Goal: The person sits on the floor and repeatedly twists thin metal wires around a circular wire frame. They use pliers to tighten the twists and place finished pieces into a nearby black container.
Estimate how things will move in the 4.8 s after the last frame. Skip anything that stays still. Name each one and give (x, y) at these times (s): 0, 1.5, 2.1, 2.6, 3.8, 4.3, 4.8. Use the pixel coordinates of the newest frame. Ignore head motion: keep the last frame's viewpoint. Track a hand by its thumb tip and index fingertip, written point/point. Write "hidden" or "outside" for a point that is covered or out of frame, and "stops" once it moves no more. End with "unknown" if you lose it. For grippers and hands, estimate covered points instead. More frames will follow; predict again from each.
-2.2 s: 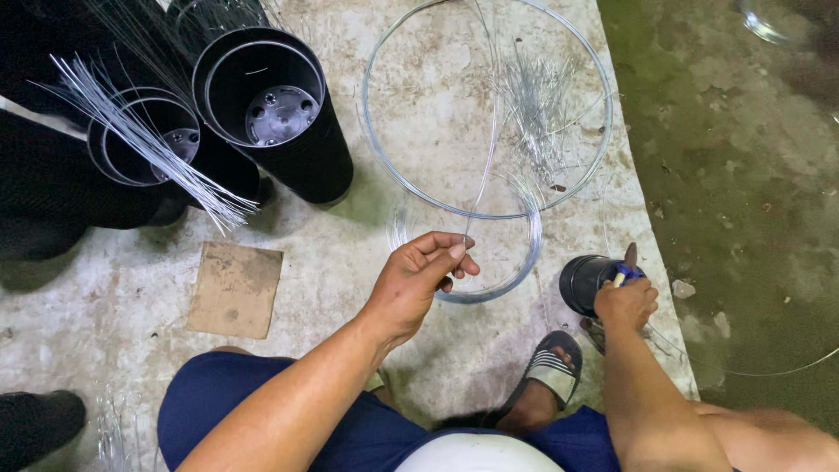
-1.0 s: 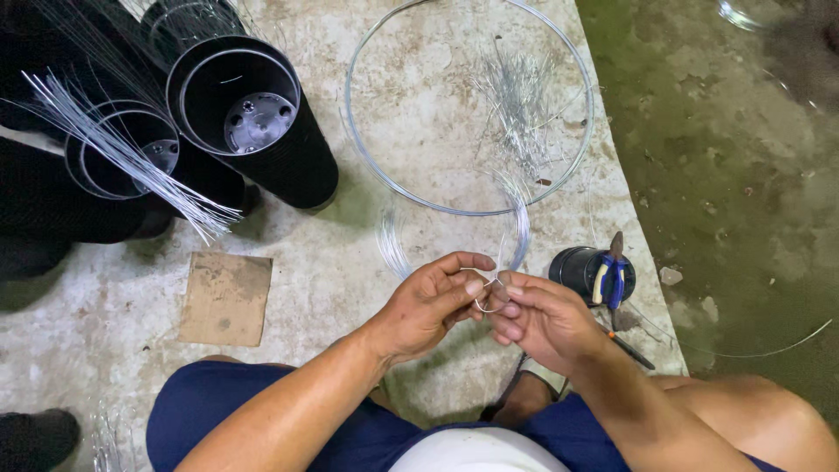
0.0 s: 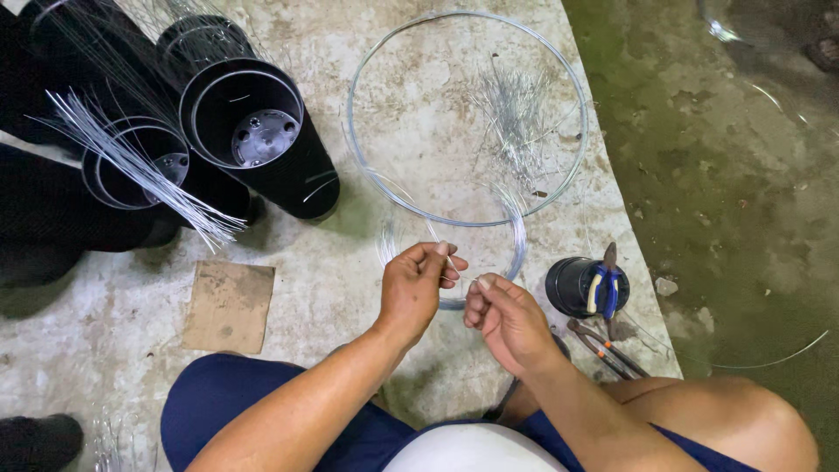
thin silver wire with looped end: (461, 278) (477, 320) (483, 312) (530, 278) (508, 287) (507, 296) (515, 295)
left hand: (445, 246)/(457, 254) (397, 205)/(409, 217) (402, 197)/(413, 209) (412, 192)/(406, 187) (446, 210)/(436, 193) (458, 225)/(450, 213) (463, 233)/(456, 219)
right hand: (486, 283)/(477, 292) (520, 373)/(519, 360) (514, 358)/(513, 357) (546, 311)/(539, 307) (505, 283)/(507, 296) (503, 290)/(500, 298) (514, 290)/(511, 299)

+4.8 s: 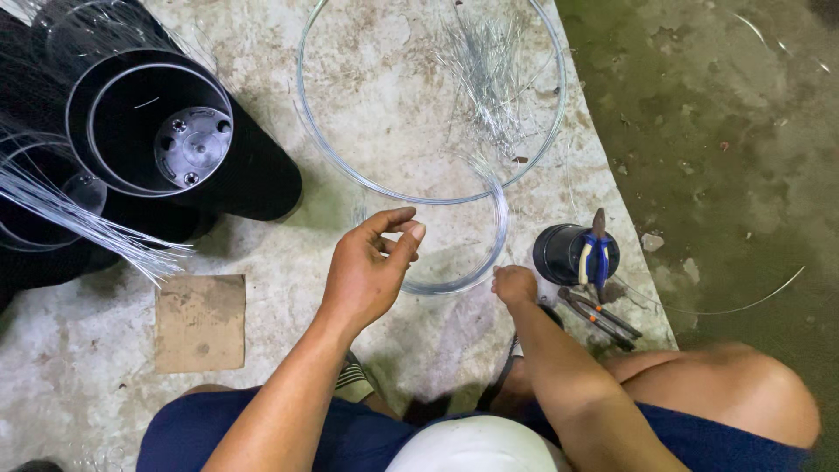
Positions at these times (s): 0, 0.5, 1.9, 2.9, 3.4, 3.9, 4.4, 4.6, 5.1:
thin silver wire with looped end: (496, 271) (505, 255) (448, 251) (447, 235) (444, 238) (401, 294) (427, 306) (446, 305) (476, 293)
left hand: (421, 232)/(414, 213) (425, 249)/(415, 230) (355, 215)/(373, 198) (434, 255)/(441, 238) (434, 251)/(441, 242) (393, 225)/(410, 216) (372, 250)/(397, 252) (329, 266)/(356, 266) (284, 271)/(310, 264)
right hand: (494, 266)/(492, 276) (511, 252)/(508, 257) (487, 289)/(471, 272) (463, 255)/(467, 225) (455, 253)/(457, 226) (414, 313)/(408, 305) (461, 321)/(464, 314) (499, 317)/(499, 309) (522, 300)/(529, 293)

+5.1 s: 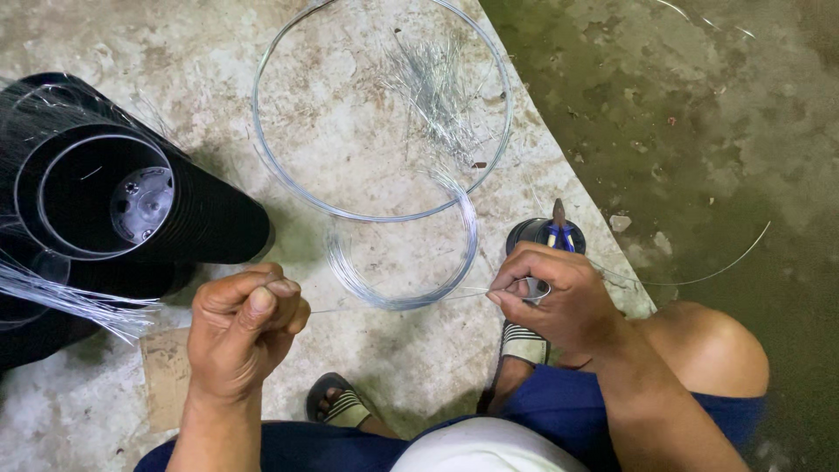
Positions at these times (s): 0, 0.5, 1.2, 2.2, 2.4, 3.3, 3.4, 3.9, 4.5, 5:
thin silver wire with looped end: (446, 296) (485, 258) (437, 292) (440, 291) (438, 291) (435, 302) stops
left hand: (261, 302)/(286, 291) (293, 250)/(295, 223) (432, 299)/(432, 285) (434, 298)/(438, 296) (432, 297)/(432, 298) (422, 312)/(416, 316) (424, 315)/(418, 317) (436, 315)/(428, 328) (424, 306)/(422, 308) (431, 312)/(429, 310)
right hand: (493, 297)/(497, 288) (489, 268)/(489, 269) (447, 294)/(447, 295) (453, 299)/(450, 303) (450, 297)/(447, 298) (463, 313)/(446, 300) (458, 307)/(447, 311) (450, 319)/(447, 316) (453, 303)/(442, 298) (451, 301)/(447, 306)

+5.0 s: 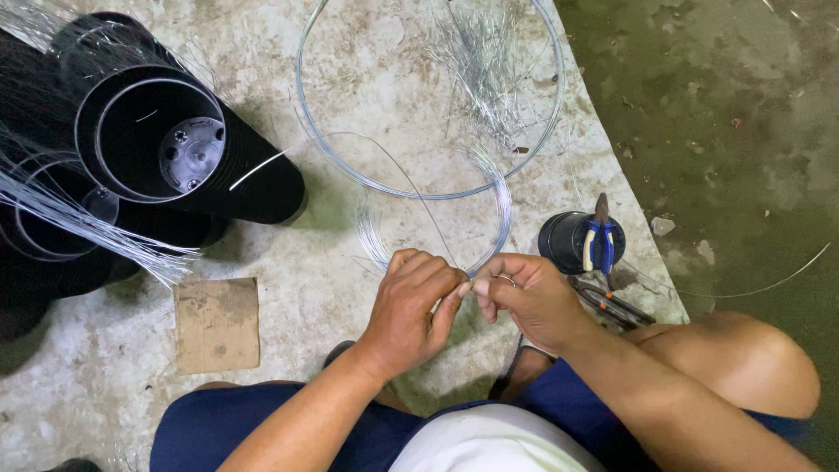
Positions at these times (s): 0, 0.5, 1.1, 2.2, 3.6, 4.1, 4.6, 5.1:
thin silver wire with looped end: (471, 281) (470, 286) (470, 278) (433, 265) (341, 251) (348, 245) (395, 243) (423, 249)
single thin silver wire strand: hidden hidden hidden hidden (175, 261) (233, 245) (429, 252) (426, 264)
left hand: (463, 291)/(461, 289) (463, 288)/(459, 305) (460, 290)/(463, 262) (425, 283)/(426, 271) (338, 263)/(336, 256) (345, 258)/(339, 249) (387, 250)/(391, 244) (415, 257)/(421, 253)
right hand: (482, 284)/(477, 289) (471, 298)/(472, 289) (478, 286)/(480, 277) (511, 233)/(471, 250) (213, 263)/(215, 259) (293, 259)/(297, 251) (464, 223)/(460, 224) (450, 254)/(444, 253)

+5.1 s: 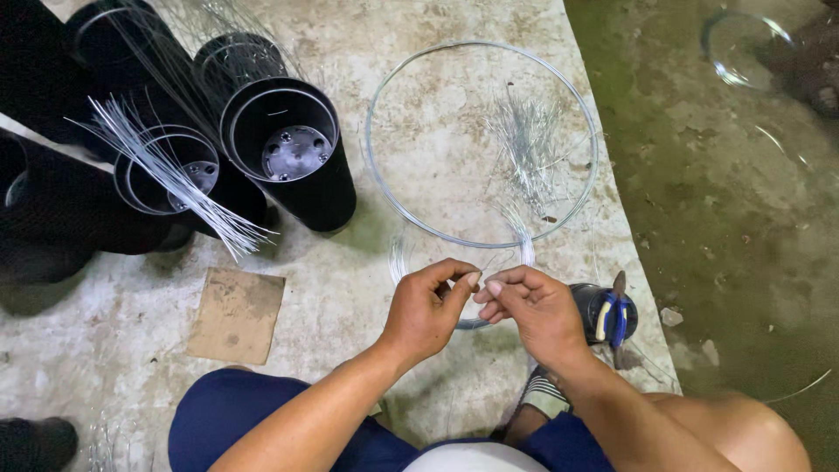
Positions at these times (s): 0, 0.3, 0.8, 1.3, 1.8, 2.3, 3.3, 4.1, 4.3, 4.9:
thin silver wire with looped end: (480, 275) (487, 282) (497, 287) (497, 282) (498, 285) (501, 289) (500, 292) (500, 290) (500, 293) (492, 289)
left hand: (473, 281)/(476, 279) (477, 289)/(479, 287) (488, 292)/(485, 281) (484, 289)/(487, 278) (485, 295)/(489, 283) (485, 300)/(491, 289) (490, 303)/(492, 290) (485, 301)/(489, 294) (485, 302)/(491, 295) (482, 294)/(485, 295)
right hand: (496, 287)/(489, 285) (504, 284)/(498, 267) (511, 280)/(505, 281) (533, 279)/(516, 279) (521, 286)/(512, 282) (523, 290)/(520, 285) (516, 295)/(511, 289) (514, 294)/(510, 288) (518, 293)/(513, 289) (507, 298)/(508, 291)

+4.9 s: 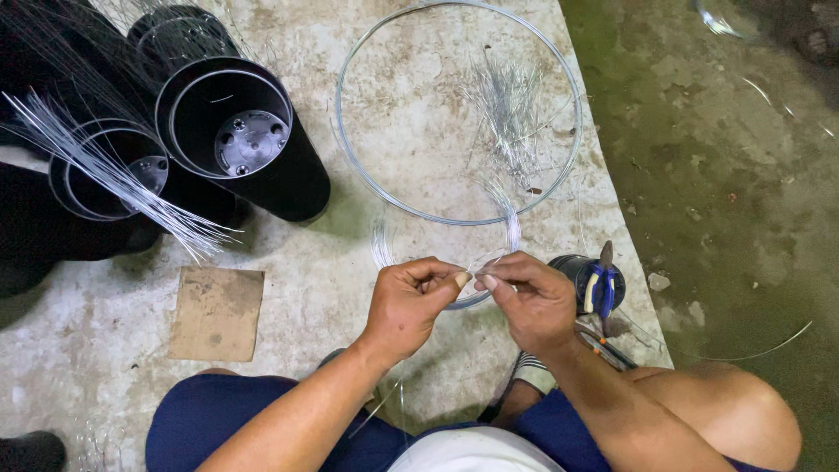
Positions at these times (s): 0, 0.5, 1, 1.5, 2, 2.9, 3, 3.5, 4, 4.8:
thin silver wire with looped end: (473, 274) (467, 280) (481, 290) (496, 297) (480, 281) (475, 289) (478, 290) (502, 310) (482, 286) (475, 284)
single thin silver wire strand: (459, 281) (450, 285) (462, 302) (467, 310) (462, 286) (458, 300) (460, 303) (471, 320) (464, 294) (460, 294)
left hand: (463, 281)/(466, 280) (462, 285)/(463, 281) (474, 302)/(477, 293) (477, 311)/(482, 300) (469, 286)/(471, 277) (469, 300)/(472, 291) (471, 302)/(473, 293) (483, 321)/(487, 309) (470, 292)/(474, 281) (472, 287)/(471, 277)
right hand: (489, 282)/(489, 276) (492, 300)/(478, 288) (491, 284)/(488, 280) (502, 284)/(496, 285) (491, 294)/(491, 290) (490, 298)/(490, 290) (487, 290)/(484, 283) (502, 299)/(497, 304) (493, 294)/(487, 295) (485, 296)/(484, 286)

